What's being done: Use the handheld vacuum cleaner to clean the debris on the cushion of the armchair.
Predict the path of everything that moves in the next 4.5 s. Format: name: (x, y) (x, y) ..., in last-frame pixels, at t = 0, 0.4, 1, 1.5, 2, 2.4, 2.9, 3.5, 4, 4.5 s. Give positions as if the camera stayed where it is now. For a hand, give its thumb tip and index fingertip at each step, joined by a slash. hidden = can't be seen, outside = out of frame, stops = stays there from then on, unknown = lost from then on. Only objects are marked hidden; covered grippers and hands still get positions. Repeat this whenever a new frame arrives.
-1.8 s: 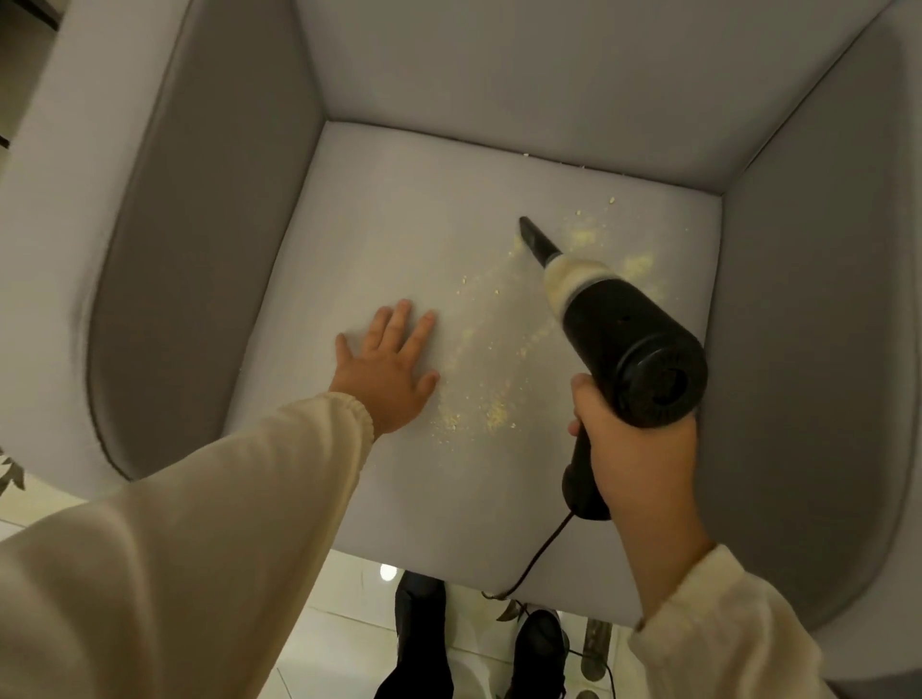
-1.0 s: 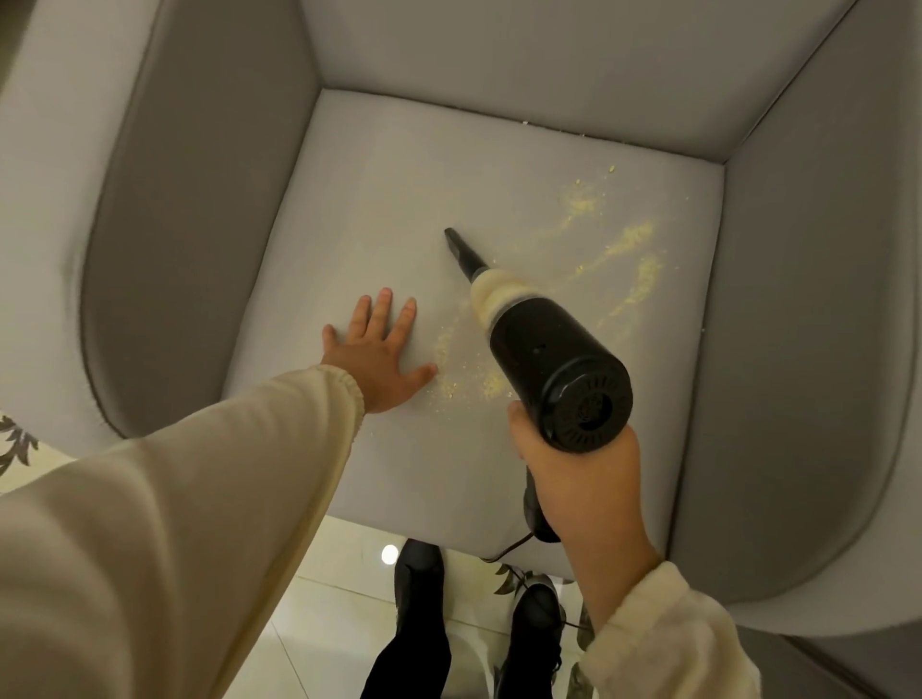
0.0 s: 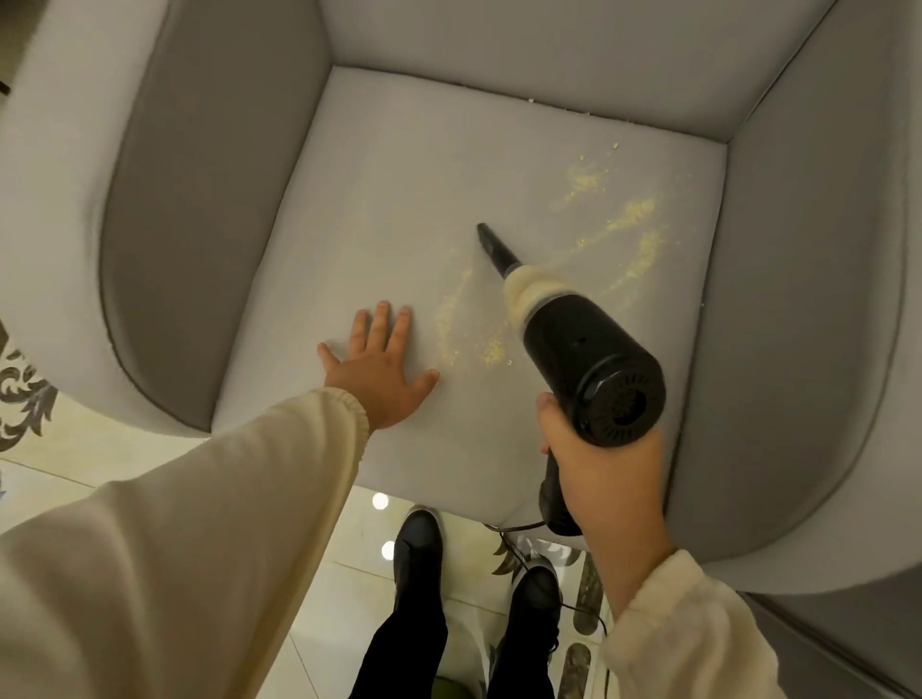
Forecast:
black handheld vacuum cleaner: (579, 349) (580, 336) (592, 403) (591, 408) (588, 498) (579, 522) (564, 561) (523, 493) (628, 503) (749, 219)
left hand: (437, 368)/(404, 308) (436, 407)/(406, 342) (443, 424)/(412, 359) (446, 431)/(416, 368) (436, 448)/(402, 395) (443, 457)/(407, 406) (439, 471)/(403, 419) (415, 481)/(393, 426) (456, 451)/(434, 392) (505, 377)/(482, 279)
right hand: (544, 403)/(563, 397) (548, 394)/(564, 389) (559, 456)/(577, 455) (566, 462)/(580, 469) (565, 562)/(583, 565) (563, 587)/(587, 600) (547, 634)/(582, 630) (520, 559)/(546, 562) (592, 558)/(633, 546) (696, 265)/(704, 275)

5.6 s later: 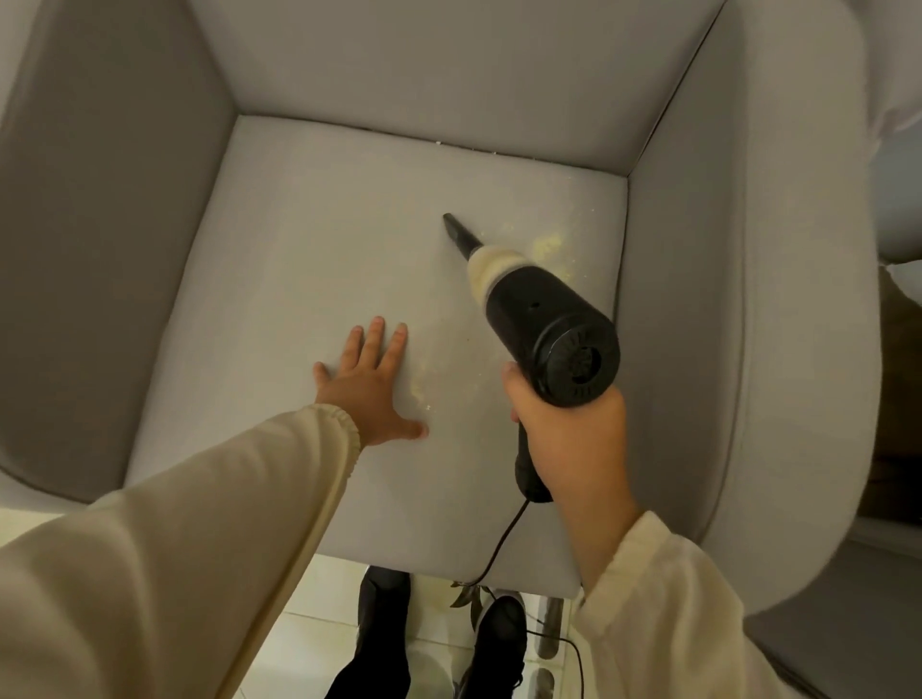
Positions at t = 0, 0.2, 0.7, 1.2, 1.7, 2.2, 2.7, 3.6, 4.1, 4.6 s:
black handheld vacuum cleaner: (540, 319) (592, 320) (560, 320) (602, 305) (613, 265) (587, 312) (590, 341) (549, 398) (542, 378) (630, 419)
left hand: (431, 432)/(399, 323) (432, 432)/(399, 322) (432, 433)/(399, 323) (433, 432)/(400, 322) (434, 431)/(400, 322) (435, 433)/(401, 322) (435, 434)/(402, 321) (431, 433)/(401, 324) (431, 432)/(401, 325) (434, 411)/(392, 342)
right hand: (511, 372)/(523, 375) (550, 367)/(565, 365) (524, 372)/(546, 366) (554, 349)/(569, 350) (566, 301)/(576, 306) (539, 357)/(563, 351) (537, 378)/(560, 377) (492, 444)/(523, 445) (494, 422)/(514, 417) (569, 440)/(599, 445)

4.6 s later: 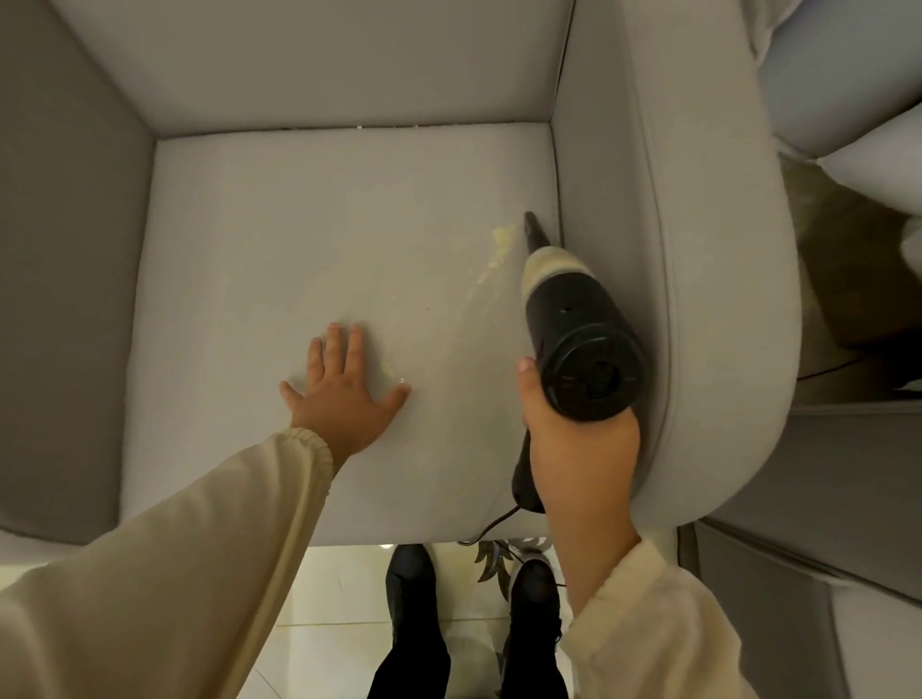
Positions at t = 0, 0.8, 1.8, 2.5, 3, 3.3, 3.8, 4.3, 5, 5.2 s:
black handheld vacuum cleaner: (575, 329) (534, 387) (494, 445) (503, 397) (444, 484) (499, 491) (501, 499) (515, 463) (573, 446) (571, 469)
left hand: (406, 382)/(353, 325) (406, 412)/(351, 361) (411, 421)/(352, 362) (414, 428)/(352, 363) (396, 471)/(352, 406) (400, 491)/(359, 429) (428, 511)/(380, 445) (435, 512)/(380, 445) (451, 490)/(412, 429) (463, 488)/(422, 425)
right hand: (523, 363)/(553, 361) (487, 433)/(522, 426) (446, 506)/(484, 485) (467, 462)/(488, 463) (425, 553)/(450, 560) (473, 555)/(494, 565) (476, 561)/(496, 570) (486, 524)/(506, 521) (543, 508)/(566, 509) (530, 526)/(560, 517)

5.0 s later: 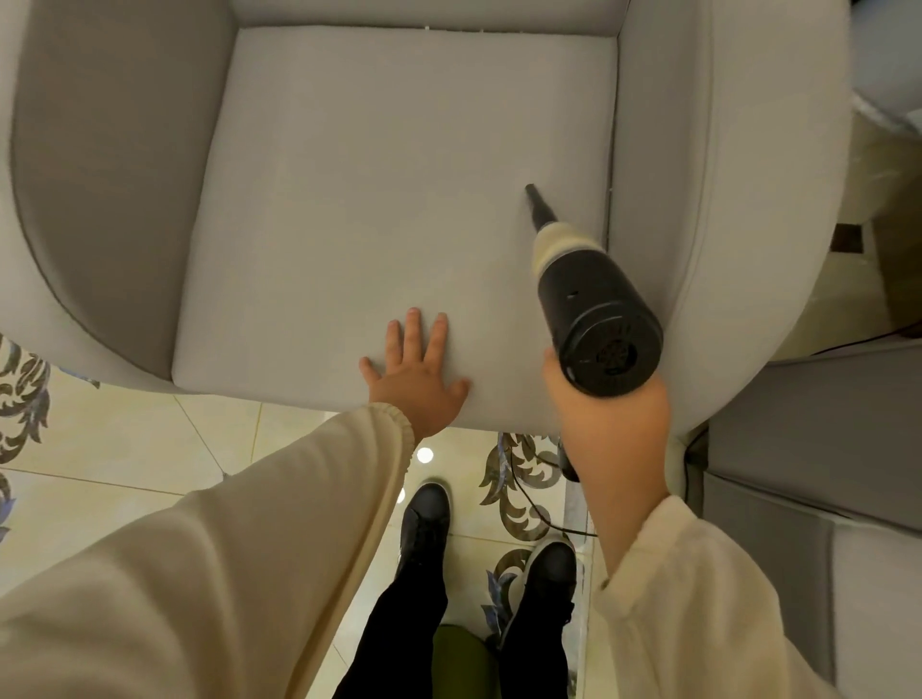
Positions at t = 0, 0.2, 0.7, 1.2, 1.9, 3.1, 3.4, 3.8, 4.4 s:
black handheld vacuum cleaner: (589, 304) (584, 321) (588, 305) (458, 262) (557, 433) hidden hidden hidden outside
left hand: (467, 376)/(438, 315) (479, 376)/(448, 314) (477, 377)/(449, 315) (424, 367)/(414, 306) (461, 410)/(455, 348) (766, 4)/outside unknown
right hand: (552, 364)/(573, 362) (536, 373)/(566, 364) (538, 349)/(562, 345) (433, 309)/(447, 318) (498, 477)/(537, 465) unknown

